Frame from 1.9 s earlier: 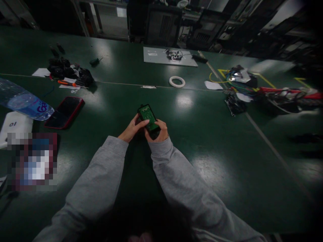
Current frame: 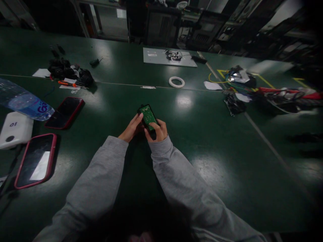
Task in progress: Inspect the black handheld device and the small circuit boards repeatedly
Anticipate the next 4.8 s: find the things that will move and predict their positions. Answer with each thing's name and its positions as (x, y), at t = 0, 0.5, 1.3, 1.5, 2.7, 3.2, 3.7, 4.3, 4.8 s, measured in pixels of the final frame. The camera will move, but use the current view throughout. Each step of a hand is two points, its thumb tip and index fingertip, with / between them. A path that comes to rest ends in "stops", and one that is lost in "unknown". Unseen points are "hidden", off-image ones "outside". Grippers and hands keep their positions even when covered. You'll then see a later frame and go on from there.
black handheld device casing: (148, 120) (148, 120) (149, 119) (149, 119) (148, 119) (148, 119) (148, 120) (153, 116) (140, 121)
green circuit board with small screen: (148, 118) (148, 118) (149, 118) (149, 118) hidden hidden hidden hidden (137, 125)
left hand: (142, 114)/(148, 113) (142, 114)/(147, 113) (143, 115)/(147, 113) (144, 115)/(147, 112) (146, 121)/(144, 115) (147, 123)/(143, 115) (147, 123)/(144, 113) (145, 115)/(146, 111) (129, 106)/(143, 113)
right hand: (147, 129)/(150, 123) (147, 129)/(150, 123) (148, 129)/(154, 120) (148, 128)/(153, 120) (154, 123)/(148, 122) (153, 123)/(147, 122) (153, 124)/(148, 121) (157, 121)/(158, 119) (144, 129)/(150, 121)

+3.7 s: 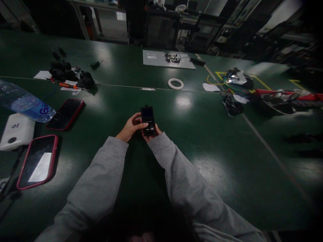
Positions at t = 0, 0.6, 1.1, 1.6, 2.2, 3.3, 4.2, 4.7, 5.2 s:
black handheld device casing: (148, 121) (153, 117) (140, 122) (143, 123) (154, 120) (161, 121) stops
left hand: (147, 125)/(144, 115) (145, 117)/(146, 112) (130, 108)/(143, 114) (130, 110)/(147, 117) (126, 112)/(142, 113) (129, 111)/(144, 110) (134, 111)/(149, 114) stops
right hand: (152, 125)/(148, 122) (157, 123)/(158, 120) (144, 131)/(150, 122) (145, 130)/(149, 121) (152, 130)/(159, 118) (133, 137)/(144, 124) stops

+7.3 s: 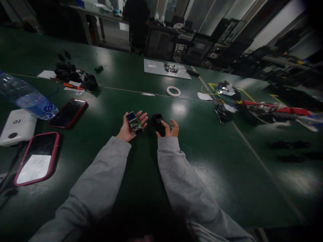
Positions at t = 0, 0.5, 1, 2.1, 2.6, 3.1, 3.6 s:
black handheld device casing: (159, 124) (153, 125) (152, 127) hidden hidden (238, 140) (238, 140)
green circuit board with small screen: (134, 122) (135, 122) (135, 122) (131, 120) (132, 120) (134, 120) (141, 119)
right hand: (159, 131)/(162, 121) (156, 125)/(161, 123) (164, 120)/(158, 127) unknown

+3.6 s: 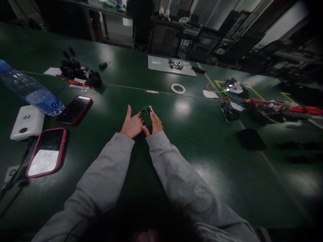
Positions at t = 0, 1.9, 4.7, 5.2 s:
black handheld device casing: (251, 139) (251, 139) hidden (149, 119)
left hand: (129, 106)/(149, 108) (140, 109)/(152, 111) (143, 110)/(152, 112) (151, 122)/(150, 116)

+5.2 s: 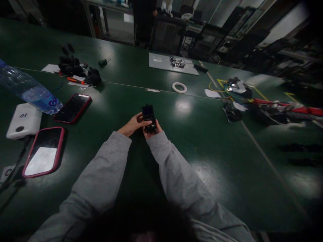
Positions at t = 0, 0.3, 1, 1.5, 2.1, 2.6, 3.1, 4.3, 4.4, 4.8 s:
right hand: (155, 118)/(148, 119) (156, 118)/(148, 120) (155, 121)/(152, 118) (153, 122)/(152, 117) (155, 121)/(152, 116) (154, 121)/(152, 117) (151, 124)/(152, 116) stops

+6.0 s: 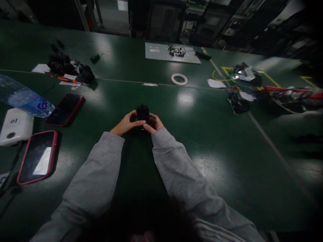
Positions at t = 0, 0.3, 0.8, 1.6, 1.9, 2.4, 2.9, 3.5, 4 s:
green circuit board with small screen: hidden hidden hidden hidden hidden hidden hidden (142, 117) (134, 120)
left hand: (145, 123)/(143, 116) (144, 122)/(143, 116) (145, 122)/(145, 114) (143, 115)/(143, 115) (140, 114)/(142, 116) (144, 122)/(141, 118) (142, 120)/(142, 115) (134, 104)/(146, 109) (126, 103)/(142, 106)
right hand: (143, 125)/(147, 114) (144, 124)/(147, 115) (144, 124)/(146, 116) (152, 116)/(146, 114) (151, 117)/(146, 114) (150, 118)/(148, 115) (154, 115)/(145, 116) (137, 128)/(145, 112) (146, 119)/(146, 115)

